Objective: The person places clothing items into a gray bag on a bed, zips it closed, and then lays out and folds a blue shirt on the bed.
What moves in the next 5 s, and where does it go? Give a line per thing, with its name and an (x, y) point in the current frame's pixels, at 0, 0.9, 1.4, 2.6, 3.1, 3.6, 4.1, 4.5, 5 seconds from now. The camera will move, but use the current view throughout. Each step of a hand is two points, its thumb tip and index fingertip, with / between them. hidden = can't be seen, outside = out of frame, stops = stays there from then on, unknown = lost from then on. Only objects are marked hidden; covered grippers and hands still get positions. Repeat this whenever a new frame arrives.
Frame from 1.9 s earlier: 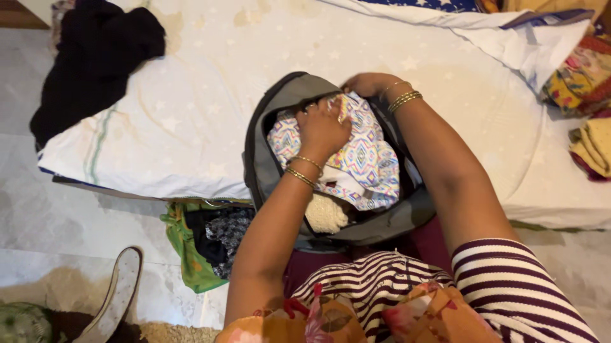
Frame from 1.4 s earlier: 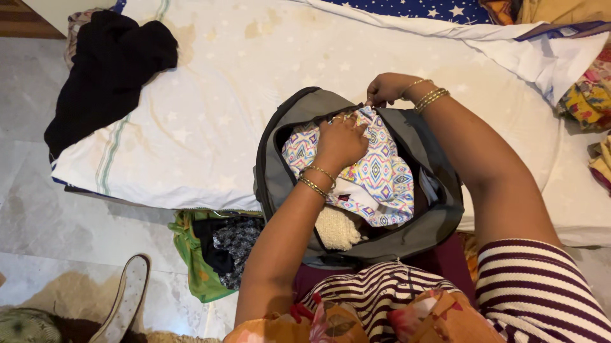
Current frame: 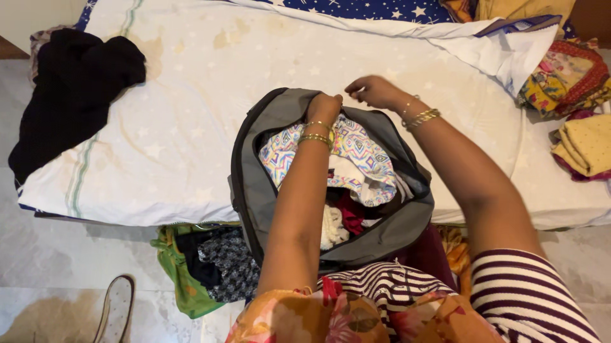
gray zippered bag: (330, 179) (317, 181) (326, 188) (319, 177) (318, 176) (407, 165) (402, 166) (398, 163) (404, 166)
white diamond-patterned garment: (339, 160) (339, 160) (339, 160) (284, 162) (428, 157) stops
left hand: (340, 98)/(334, 108) (328, 119)/(326, 120) (344, 124)/(335, 127) (322, 175)/(322, 150) (272, 160)/(266, 173) (401, 183)/(378, 199) (406, 176)/(400, 180) (386, 228)/(384, 223) (373, 229)/(373, 224)
right hand: (353, 99)/(346, 95) (332, 109)/(332, 109) (343, 109)/(343, 111) (329, 150)/(326, 159) (373, 149)/(368, 145) (465, 138)/(461, 146) (415, 149)/(423, 148) (419, 148)/(437, 137) (431, 166)/(440, 157)

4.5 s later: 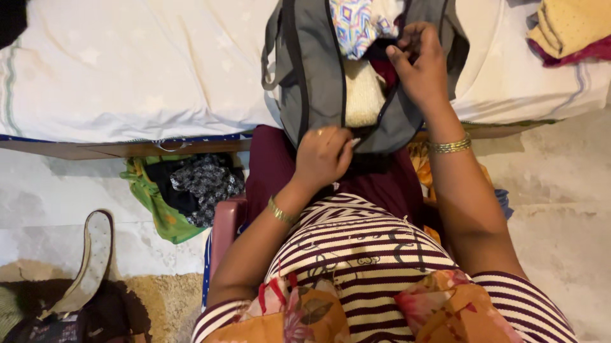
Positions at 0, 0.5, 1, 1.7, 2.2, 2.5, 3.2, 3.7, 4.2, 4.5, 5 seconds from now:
gray zippered bag: (365, 67) (371, 68) (391, 74) (382, 82) (341, 105) (358, 99) (349, 88) (352, 87) (351, 85) (356, 87) (355, 88)
white diamond-patterned garment: (363, 24) (363, 24) (363, 24) (363, 24) (363, 24) (363, 24) (337, 112) (349, 126) (353, 100) (363, 92) (358, 94)
left hand: (350, 143)/(347, 138) (335, 146)/(336, 140) outside (355, 101)/(347, 129) (337, 125)/(339, 156) (379, 136)/(395, 142) (317, 119)/(297, 86) (338, 138)/(339, 123) (304, 121)/(300, 118) (302, 111)/(293, 109) (278, 144)/(274, 139)
right hand: (390, 48)/(411, 31) (402, 67)/(413, 55) (431, 40)/(467, 29) outside (320, 22)/(347, 29) (311, 36)/(346, 21) (362, 76)/(351, 72) (319, 108)/(311, 79) (314, 108)/(319, 101) (314, 157)/(308, 114) (319, 135)/(320, 104)

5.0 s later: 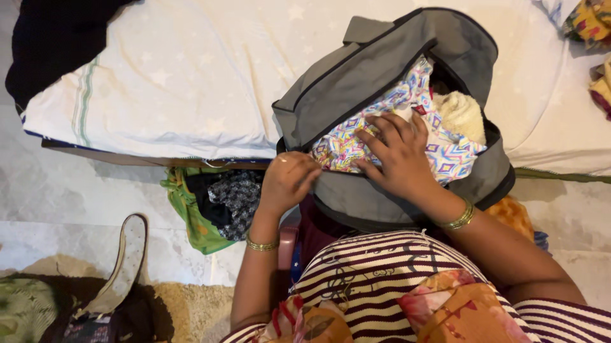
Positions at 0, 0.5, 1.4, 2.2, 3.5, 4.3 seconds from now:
gray zippered bag: (396, 122) (401, 116) (407, 116) (406, 120) (414, 122) (405, 121)
white diamond-patterned garment: (401, 129) (426, 135) (426, 135) (426, 135) (426, 135) (402, 131)
left hand: (318, 172)/(314, 167) (297, 167)/(294, 156) (305, 151)/(313, 153) (298, 159)/(287, 171) (329, 162)/(325, 156) (374, 156)/(342, 142)
right hand: (357, 164)/(360, 135) (304, 162)/(304, 152) (309, 160)/(310, 153) (341, 155)/(356, 159) (391, 148)/(394, 148) (411, 152)/(404, 109)

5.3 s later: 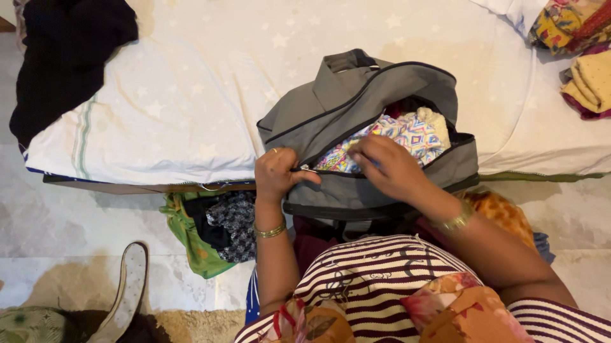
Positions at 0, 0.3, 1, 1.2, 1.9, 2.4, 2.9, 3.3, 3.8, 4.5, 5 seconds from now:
white diamond-patterned garment: (391, 141) (380, 154) (422, 144) stops
left hand: (321, 180)/(285, 169) (327, 185)/(291, 173) (326, 185)/(297, 172) (327, 186)/(297, 170) (336, 189)/(298, 175) (374, 188)/(357, 153) (377, 172)/(353, 163) (369, 167)/(341, 162) (367, 182)/(342, 158) (363, 176)/(342, 154) (363, 177)/(343, 152)
right hand: (365, 156)/(362, 149) (368, 136)/(367, 137) (315, 179)/(327, 173) (321, 182)/(332, 178) (390, 174)/(400, 170) (377, 171)/(387, 170) (439, 126)/(430, 120) (431, 108)/(421, 106) (399, 157)/(397, 154) (350, 164)/(370, 156) (359, 162)/(369, 160)

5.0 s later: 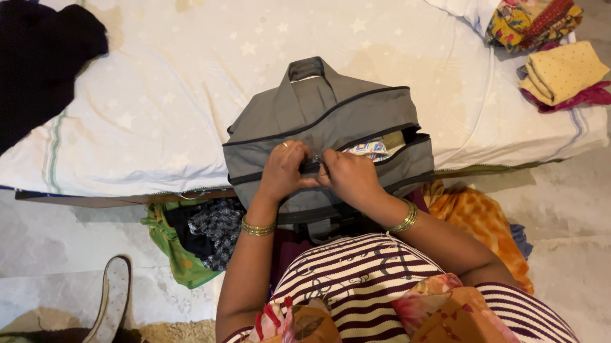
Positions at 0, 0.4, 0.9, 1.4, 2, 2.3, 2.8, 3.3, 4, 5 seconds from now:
gray zippered bag: (328, 148) (327, 150) (329, 147) (325, 148) (326, 145) (327, 148) (334, 149) (339, 151) (194, 112) (158, 93)
left hand: (326, 182)/(305, 158) (330, 189)/(308, 160) (325, 184)/(311, 159) (327, 187)/(313, 164) (322, 185)/(309, 165) (324, 178)/(315, 166) (243, 165)/(202, 151) (246, 164)/(254, 168) (189, 189)/(190, 197) (152, 125)/(140, 139)
right hand: (322, 167)/(331, 165) (334, 166)/(341, 162) (333, 174)/(333, 177) (363, 166)/(364, 169) (336, 187)/(337, 189) (376, 166)/(372, 173) (455, 143)/(458, 139) (458, 157)/(444, 161) outside (413, 161)/(409, 159)

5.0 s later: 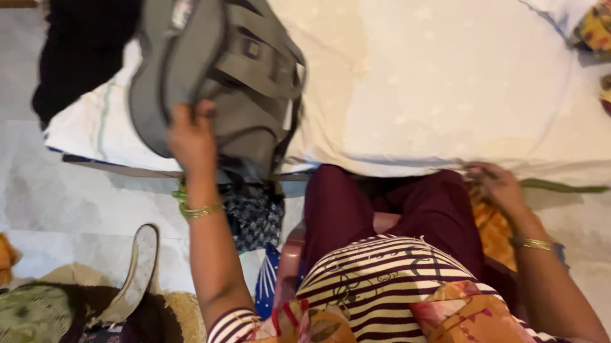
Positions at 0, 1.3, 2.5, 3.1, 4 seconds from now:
orange tie-dye cloth: (494, 233) (494, 233) (506, 268) (428, 245) (410, 228)
blue shirt: (583, 276) (583, 276) (583, 276) (583, 276) outside
left hand: (211, 108)/(196, 122) (253, 128)/(223, 114) (454, 157)/(457, 141) (452, 141)/(455, 128) (446, 135)/(444, 122)
right hand: (474, 176)/(467, 172) (432, 290)/(427, 298) (450, 246)/(458, 239) (418, 243)/(418, 245) (448, 198)/(454, 205)

